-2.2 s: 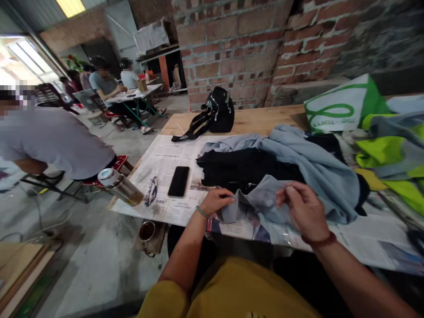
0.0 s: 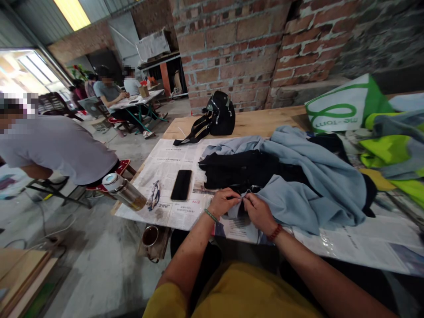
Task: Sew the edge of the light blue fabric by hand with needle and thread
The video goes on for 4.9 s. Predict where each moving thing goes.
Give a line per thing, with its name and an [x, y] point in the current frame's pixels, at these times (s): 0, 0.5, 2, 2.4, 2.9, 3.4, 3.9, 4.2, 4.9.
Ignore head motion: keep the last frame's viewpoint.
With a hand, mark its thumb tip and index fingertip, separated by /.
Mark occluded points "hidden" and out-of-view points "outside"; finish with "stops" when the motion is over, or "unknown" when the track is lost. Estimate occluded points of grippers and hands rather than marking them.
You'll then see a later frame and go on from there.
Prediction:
light blue fabric: [291, 200] [291, 200] [283, 212] [284, 212] [285, 202] [287, 201] [288, 200] [289, 201] [280, 206]
sewing needle with thread: [242, 198] [242, 196] [251, 183] [252, 177] [264, 168] [289, 157] [300, 149] [308, 143] [252, 173]
left hand: [240, 200]/[241, 199] [239, 198]/[241, 197] [242, 201]/[240, 200] [240, 198]/[237, 197] [238, 197]/[235, 196] [237, 196]/[234, 195] [236, 195]/[233, 194] [235, 195]/[232, 194] [237, 198]/[236, 193]
right hand: [244, 199]/[245, 206] [246, 202]/[245, 203] [253, 171]/[255, 173] [253, 168]/[252, 167] [274, 153]/[276, 152] [304, 144]/[305, 142] [314, 138]/[314, 136] [326, 134]/[327, 131] [254, 171]/[250, 170]

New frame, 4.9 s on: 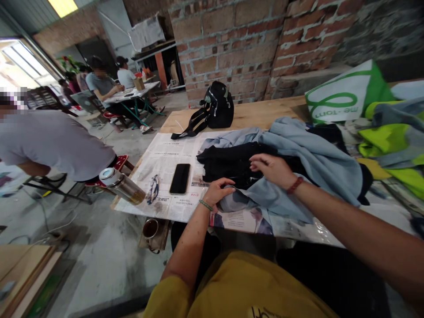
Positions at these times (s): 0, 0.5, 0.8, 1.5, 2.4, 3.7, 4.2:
light blue fabric: [278, 196] [283, 180] [281, 181] [281, 182] [281, 187] [288, 188] [288, 184]
sewing needle with thread: [250, 164] [237, 179] [230, 182] stops
left hand: [235, 190]/[235, 184] [227, 190]/[229, 189] [223, 188]/[227, 187] [223, 188]/[227, 187] [227, 189]/[229, 188] [231, 189]/[228, 187] [231, 185]/[228, 184]
right hand: [253, 162]/[249, 161] [243, 180]/[235, 182] [238, 182]/[229, 183] [238, 184]/[229, 185] [231, 177]/[234, 182] [236, 190]/[230, 185] [233, 185]/[229, 186]

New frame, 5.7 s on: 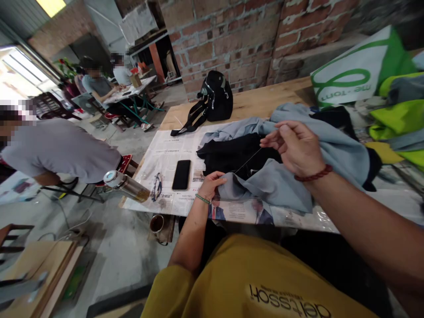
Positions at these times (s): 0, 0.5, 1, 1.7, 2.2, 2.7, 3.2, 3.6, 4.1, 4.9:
light blue fabric: [278, 184] [280, 183] [291, 173] [283, 182] [283, 182] [284, 182] [283, 182] [284, 182] [284, 181] [290, 178]
sewing needle with thread: [262, 146] [302, 122] [248, 169] [229, 183] [229, 181] [231, 182] [233, 183] [234, 180] [237, 180] [237, 177]
left hand: [228, 180]/[224, 177] [227, 180]/[224, 177] [226, 178]/[222, 176] [225, 179]/[223, 176] [228, 181]/[227, 180] [231, 184]/[231, 182] [234, 186]/[234, 184] [232, 180]/[231, 180] [232, 181]/[234, 180] [233, 181]/[236, 180]
right hand: [281, 127]/[277, 127] [335, 99]/[333, 96] [255, 169]/[248, 168] [230, 185]/[231, 192] [229, 182]/[232, 191] [232, 184]/[233, 190] [234, 184]/[234, 189] [236, 183]/[233, 183] [240, 184]/[238, 180] [240, 178]/[238, 173]

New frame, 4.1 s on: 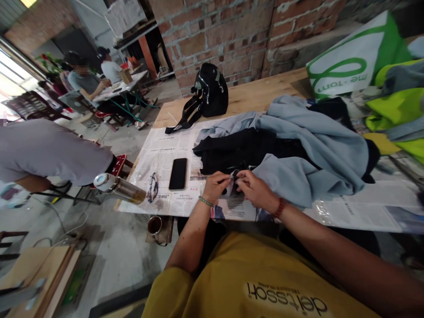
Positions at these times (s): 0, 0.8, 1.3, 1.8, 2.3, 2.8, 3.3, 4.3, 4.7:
light blue fabric: [284, 178] [290, 175] [289, 176] [289, 177] [291, 176] [290, 177] [291, 177] [293, 176] [297, 171]
sewing needle with thread: [235, 178] [235, 175] [237, 176] [237, 179] [235, 177] [234, 179] [238, 175] [244, 171] [251, 157]
right hand: [239, 182]/[237, 178] [238, 176]/[236, 170] [239, 179]/[238, 173] [241, 185]/[238, 185] [237, 178]/[234, 178] [235, 180]/[234, 180] [241, 171]/[240, 173] [245, 161]/[248, 164] [253, 154]/[254, 152]

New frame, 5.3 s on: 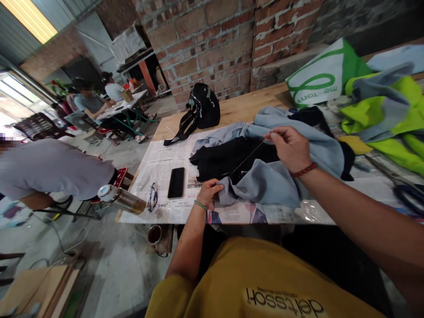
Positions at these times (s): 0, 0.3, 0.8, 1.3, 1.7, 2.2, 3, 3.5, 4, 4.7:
light blue fabric: [266, 181] [267, 181] [273, 172] [271, 173] [271, 174] [271, 175] [273, 179] [275, 179] stops
sewing needle with thread: [264, 140] [274, 140] [225, 170] [221, 180] [222, 179] [225, 180] [225, 173] [224, 182] [227, 180] [228, 170]
right hand: [270, 133]/[271, 133] [281, 128]/[281, 126] [229, 170]/[224, 172] [230, 179]/[221, 182] [229, 180]/[222, 183] [225, 176]/[227, 175] [228, 173]/[225, 174] [226, 186]/[222, 184] [230, 180]/[226, 183] [237, 161]/[237, 162]

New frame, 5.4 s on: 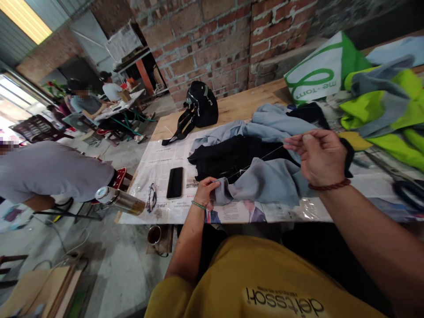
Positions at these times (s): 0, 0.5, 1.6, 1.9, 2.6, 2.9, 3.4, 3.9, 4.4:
sewing needle with thread: [284, 144] [268, 162] [222, 186] [221, 186] [222, 183] [231, 166] [223, 180] stops
left hand: [220, 182]/[217, 183] [219, 183]/[215, 182] [219, 184]/[219, 180] [221, 186]/[222, 184] [220, 185]/[222, 183] [221, 186]/[222, 183] [221, 185]/[224, 183] stops
right hand: [304, 134]/[309, 135] [273, 156]/[273, 154] [222, 188]/[223, 193] [222, 189]/[223, 192] [226, 188]/[225, 186] [236, 168]/[233, 163] [224, 179]/[222, 181] [226, 186]/[225, 182] [227, 181]/[225, 181]

